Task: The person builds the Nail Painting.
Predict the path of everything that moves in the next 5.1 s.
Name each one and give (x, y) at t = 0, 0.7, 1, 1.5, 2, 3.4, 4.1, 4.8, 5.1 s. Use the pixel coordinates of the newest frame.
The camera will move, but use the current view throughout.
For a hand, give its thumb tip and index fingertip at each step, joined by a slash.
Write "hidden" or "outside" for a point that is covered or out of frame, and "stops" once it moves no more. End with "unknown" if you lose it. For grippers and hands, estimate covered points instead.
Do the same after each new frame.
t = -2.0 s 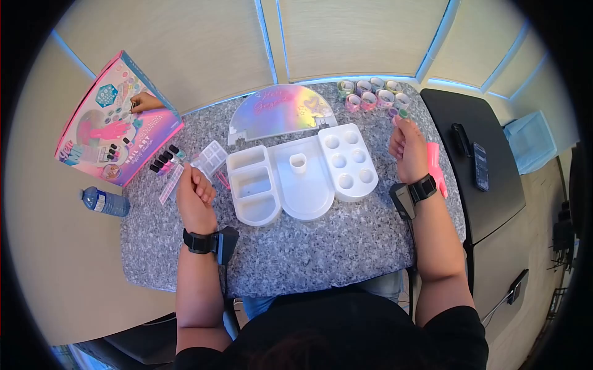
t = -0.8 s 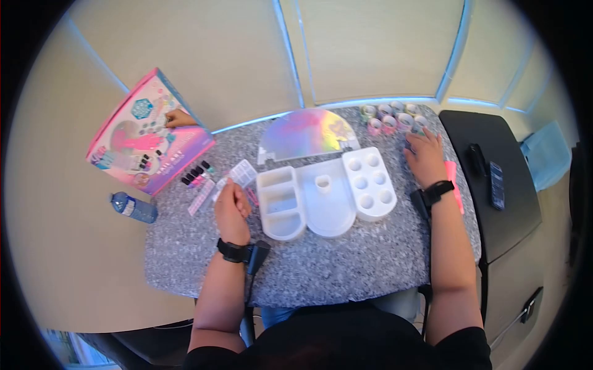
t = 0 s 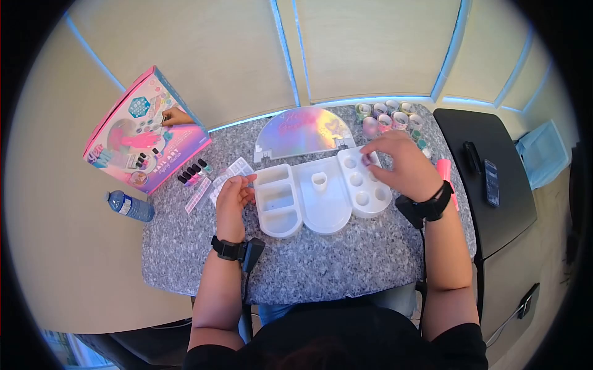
purple glitter pot: (367, 160) (350, 162) stops
green glitter pot: (415, 134) (415, 134) (406, 137) (390, 142) (373, 148) hidden (372, 159) stops
pink glitter pot: hidden (411, 145) (411, 145) (411, 145) hidden (362, 173) (361, 180) stops
teal glitter pot: (422, 144) (422, 144) (422, 144) (422, 144) (422, 144) (422, 144) (422, 141) (378, 169) (378, 172)
left hand: (235, 175)/(245, 179) (234, 177)/(250, 173) (229, 177)/(247, 175) (229, 177)/(246, 174) (234, 175)/(254, 175) (227, 174)/(259, 175) (229, 176)/(260, 174) (240, 179)/(261, 177) (248, 181)/(261, 175)
right hand: (375, 161)/(368, 146) (353, 166)/(353, 158) (405, 127)/(405, 123) (414, 135)/(419, 130) (377, 152)/(372, 141) (366, 175)/(364, 168) (412, 144)/(412, 132) (382, 177)/(383, 164) (390, 176)/(388, 162)

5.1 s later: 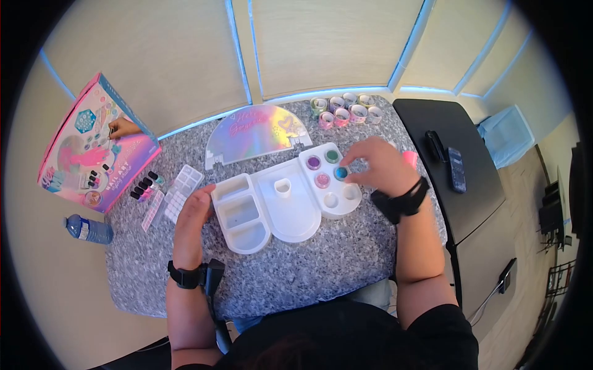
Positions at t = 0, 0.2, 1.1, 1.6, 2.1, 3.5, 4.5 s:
silver-blue glitter pot: hidden (380, 153) (332, 202) (313, 209) stops
white glitter pot: (393, 145) (393, 145) (393, 145) (391, 147) (356, 191) hidden hidden
blue nail polish bottle: (137, 197) (137, 197) (137, 197) (137, 197) (137, 197) (130, 195) (208, 214)
left hand: (200, 193)/(214, 184) (210, 198)/(205, 182) (207, 194)/(211, 184) (207, 194)/(214, 183) (212, 193)/(216, 181) (136, 197)/(126, 192) (167, 193)/(145, 180)
right hand: (352, 173)/(348, 159) (387, 158)/(383, 141) (337, 209)/(329, 197) (389, 150)/(391, 139) (354, 194)/(359, 180) (333, 214)/(336, 192) (333, 218)/(333, 195)

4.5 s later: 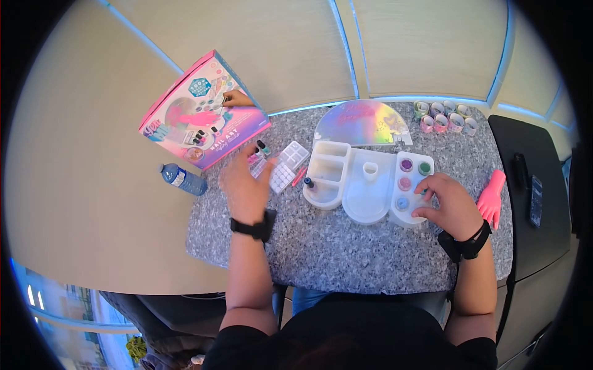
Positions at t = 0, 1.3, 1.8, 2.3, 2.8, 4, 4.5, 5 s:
magenta nail polish bottle: (253, 154) (253, 154) (250, 153) (247, 152) (324, 187) hidden (322, 186) (322, 186)
pale nail polish bottle: (258, 153) (258, 153) (258, 153) (258, 153) (258, 153) (311, 178) (330, 186) (331, 187)
left hand: (273, 160)/(254, 145) (316, 185)/(316, 176) (280, 158)/(259, 135) (247, 150)/(243, 152) (321, 192)/(322, 183) (302, 176)/(300, 164) (327, 190)/(330, 180) (266, 146)/(268, 144)

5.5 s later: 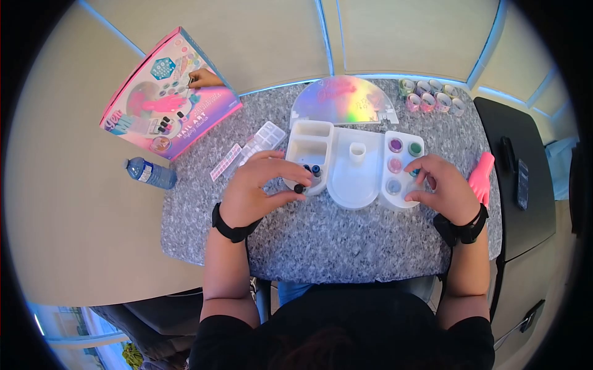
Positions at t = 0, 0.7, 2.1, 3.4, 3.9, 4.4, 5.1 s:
green nail foil roll: (407, 87) (407, 87) (407, 87) (405, 83) (365, 215) (363, 233) (363, 233)
purple nail foil roll: (423, 88) (423, 88) (423, 88) (423, 88) (423, 88) (424, 82) (380, 222)
left hand: (302, 197)/(304, 181) (299, 191)/(298, 166) (282, 155)/(286, 145) (278, 157)/(284, 147) (277, 157)/(283, 146) (264, 155)/(277, 147) (353, 216)/(363, 217)
right hand: (409, 200)/(410, 171) (411, 197)/(409, 173) (416, 87)/(414, 85) (409, 79)/(413, 85) (378, 200)/(385, 196) (426, 77)/(430, 70) (381, 209)/(372, 191)

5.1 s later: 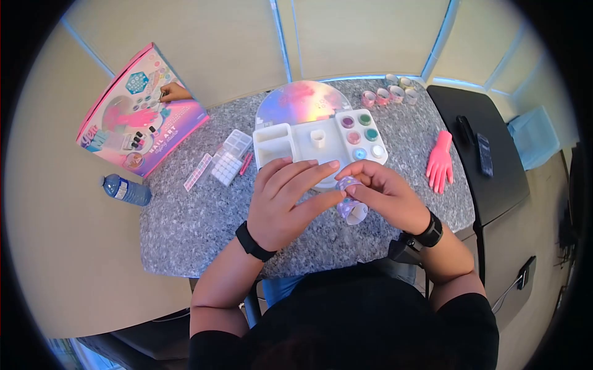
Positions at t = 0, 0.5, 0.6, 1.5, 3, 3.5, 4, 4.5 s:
green nail foil roll: (336, 203) (336, 203) (336, 203) (336, 203) (336, 203) (336, 203) (352, 222) (342, 218)
purple nail foil roll: (350, 200) (348, 208) (345, 205) (341, 198) (338, 199) (336, 198) (355, 215) (344, 217)
left hand: (324, 198)/(334, 194) (333, 218)/(336, 213) (332, 214)/(332, 205) (331, 216)/(320, 204) (328, 229)/(313, 214) (323, 216)/(308, 211) (328, 231)/(339, 220) (330, 231)/(327, 224)
right hand: (349, 187)/(338, 173) (347, 205)/(336, 184) (346, 213)/(333, 187) (359, 197)/(356, 179) (350, 200)/(350, 182) (364, 201)/(368, 198) (361, 206)/(367, 202) (352, 212)/(355, 207)

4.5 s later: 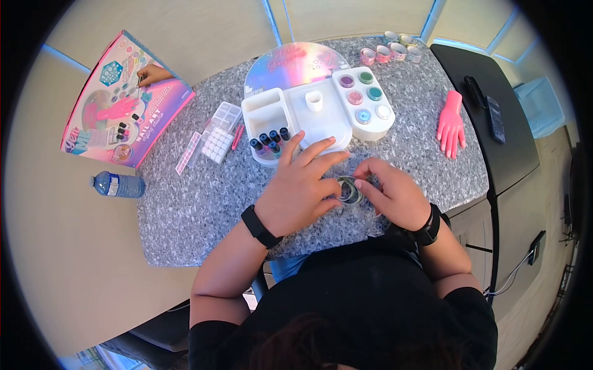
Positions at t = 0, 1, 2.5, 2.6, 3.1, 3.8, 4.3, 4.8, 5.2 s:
green nail foil roll: (348, 191) (336, 183) (343, 189) (337, 196) (337, 196) (337, 196) (337, 196) (326, 202) (326, 206)
purple nail foil roll: (350, 189) (336, 180) (346, 187) (338, 192) (338, 192) (338, 192) (338, 192) (326, 198) (326, 203)
silver nail foil roll: (391, 38) (392, 36) (371, 176) (365, 191) (343, 191) (348, 205) (333, 172) (327, 177) (330, 183)
left hand: (335, 204)/(332, 197) (308, 155)/(306, 146) (337, 183)/(337, 171) (345, 204)/(347, 189) (329, 213)/(317, 193) (300, 215)/(293, 208) (303, 182)/(306, 171) (310, 194)/(312, 169) (320, 190)/(312, 177)
right hand: (360, 182)/(362, 176) (397, 36)/(399, 29) (385, 190)/(383, 181) (376, 196)/(377, 187) (361, 201)/(367, 189) (380, 187)/(389, 185) (347, 190)/(346, 178) (343, 196)/(343, 172) (340, 196)/(342, 165)

